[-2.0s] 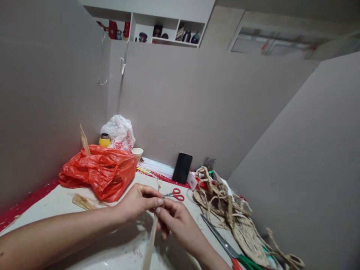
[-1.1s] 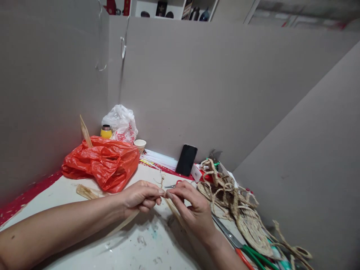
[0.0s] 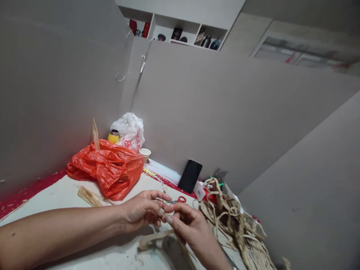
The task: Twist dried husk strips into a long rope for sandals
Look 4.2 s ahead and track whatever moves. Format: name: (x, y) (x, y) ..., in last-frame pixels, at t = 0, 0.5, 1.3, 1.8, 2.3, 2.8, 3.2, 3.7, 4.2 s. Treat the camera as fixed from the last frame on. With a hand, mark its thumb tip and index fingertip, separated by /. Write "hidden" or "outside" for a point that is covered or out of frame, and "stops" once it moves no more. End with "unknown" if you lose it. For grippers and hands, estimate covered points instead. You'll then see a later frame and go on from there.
braided husk rope with loose ends: (164, 214) (164, 218) (166, 212) (170, 210) (165, 208) (165, 201) stops
left hand: (162, 216)/(169, 199) (165, 205)/(166, 196) (168, 196)/(167, 193) (175, 208)/(172, 221) (161, 208)/(158, 204) (165, 204)/(162, 204) (169, 199)/(163, 200) (168, 198)/(163, 197) (166, 198)/(164, 200)
right hand: (165, 215)/(167, 214) (162, 226)/(169, 237) (172, 210)/(172, 220) (195, 194)/(184, 199) (172, 210)/(174, 215) (170, 209)/(170, 212) (169, 207)/(171, 208) (167, 199)/(168, 207) (169, 207)/(170, 209)

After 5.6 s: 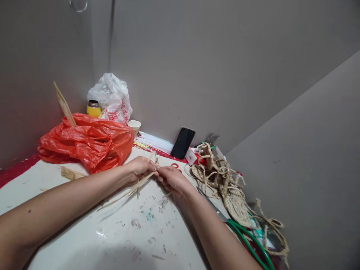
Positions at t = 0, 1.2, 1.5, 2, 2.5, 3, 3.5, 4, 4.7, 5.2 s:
left hand: (159, 171)/(158, 170) (152, 172)/(153, 175) (155, 175)/(155, 178) (157, 170)/(154, 173) (154, 168)/(154, 169) (154, 170)/(155, 173) (153, 173)/(156, 175) (159, 184)/(160, 181) (161, 173)/(157, 177) (161, 175)/(156, 179)
right hand: (154, 166)/(157, 176) (157, 169)/(161, 176) (157, 170)/(160, 177) (157, 169)/(162, 177) (155, 170)/(161, 179) (156, 170)/(156, 175) (157, 169)/(160, 173) (158, 172)/(159, 174) (160, 173)/(160, 177) (158, 177)/(158, 180)

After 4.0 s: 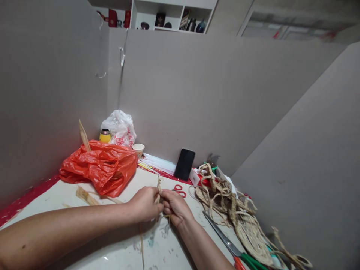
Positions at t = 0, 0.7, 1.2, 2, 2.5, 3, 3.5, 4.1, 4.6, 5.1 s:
left hand: (160, 204)/(161, 202) (162, 193)/(159, 198) (163, 195)/(158, 200) (159, 198)/(158, 200) (160, 197)/(156, 198) (160, 193)/(154, 195) (157, 197)/(154, 198) (162, 204)/(163, 207) (156, 189)/(156, 192) (160, 194)/(157, 200)
right hand: (159, 192)/(161, 194) (161, 193)/(162, 197) (160, 197)/(160, 201) (162, 198)/(166, 207) (153, 212)/(155, 222) (156, 186)/(156, 193) (157, 193)/(161, 200) (157, 193)/(163, 199) (158, 193)/(158, 198) (158, 196)/(163, 202)

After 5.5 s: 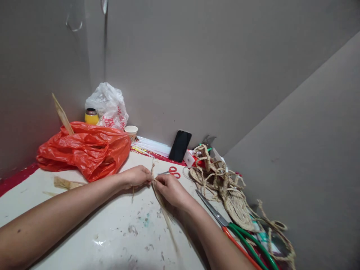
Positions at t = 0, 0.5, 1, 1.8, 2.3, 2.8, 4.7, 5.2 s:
single dried husk strip: hidden hidden hidden hidden (106, 192) (100, 159) (76, 221) (117, 196)
left hand: (155, 179)/(151, 184) (157, 178)/(149, 180) (157, 179)/(149, 178) (142, 172)/(142, 176) (96, 191)/(100, 192) (109, 159)/(105, 160) (77, 221)/(71, 223) (140, 170)/(137, 177)
right hand: (155, 183)/(161, 189) (150, 193)/(150, 204) (160, 168)/(160, 177) (153, 174)/(158, 182) (153, 175)/(159, 182) (152, 176)/(159, 184) (152, 177)/(158, 186) (153, 175)/(160, 182)

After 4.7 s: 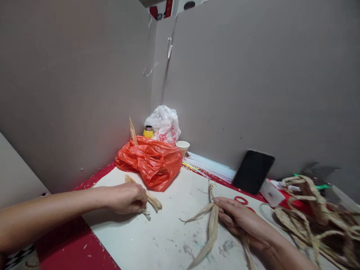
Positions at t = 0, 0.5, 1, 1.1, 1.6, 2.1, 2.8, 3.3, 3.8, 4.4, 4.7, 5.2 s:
single dried husk strip: (143, 211) (174, 204) (189, 210) (190, 211) (191, 222) (191, 218) (187, 214) (188, 212) (187, 210) hidden hidden hidden
left hand: (144, 210)/(141, 210) (199, 185)/(195, 192) (214, 195)/(210, 193) (216, 197)/(210, 193) (215, 204)/(210, 202) (215, 205)/(210, 200) (217, 202)/(212, 202) (211, 198)/(209, 199) (207, 195)/(205, 197) (208, 203)/(208, 200) (210, 211)/(211, 203) (210, 197)/(211, 197)
right hand: (212, 198)/(221, 211) (214, 196)/(223, 207) (215, 195)/(223, 207) (216, 195)/(223, 207) (217, 195)/(223, 208) (216, 195)/(222, 208) (216, 194)/(223, 208) (213, 192)/(218, 205) (209, 195)/(216, 206) (209, 198)/(219, 210) (209, 199)/(216, 206) (211, 200)/(213, 203)

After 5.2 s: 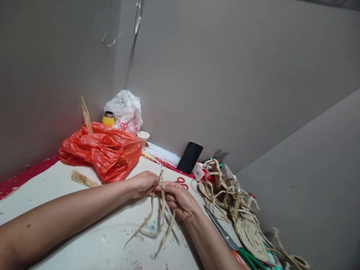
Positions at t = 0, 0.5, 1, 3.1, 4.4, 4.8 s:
left hand: (160, 183)/(161, 183) (164, 189)/(162, 194) (160, 188)/(158, 194) (167, 188)/(162, 191) (161, 195)/(161, 200) (161, 198)/(163, 200)
right hand: (161, 186)/(162, 188) (164, 190)/(164, 191) (161, 193)/(162, 196) (152, 225)/(156, 235) (158, 187)/(166, 194) (159, 191)/(165, 194)

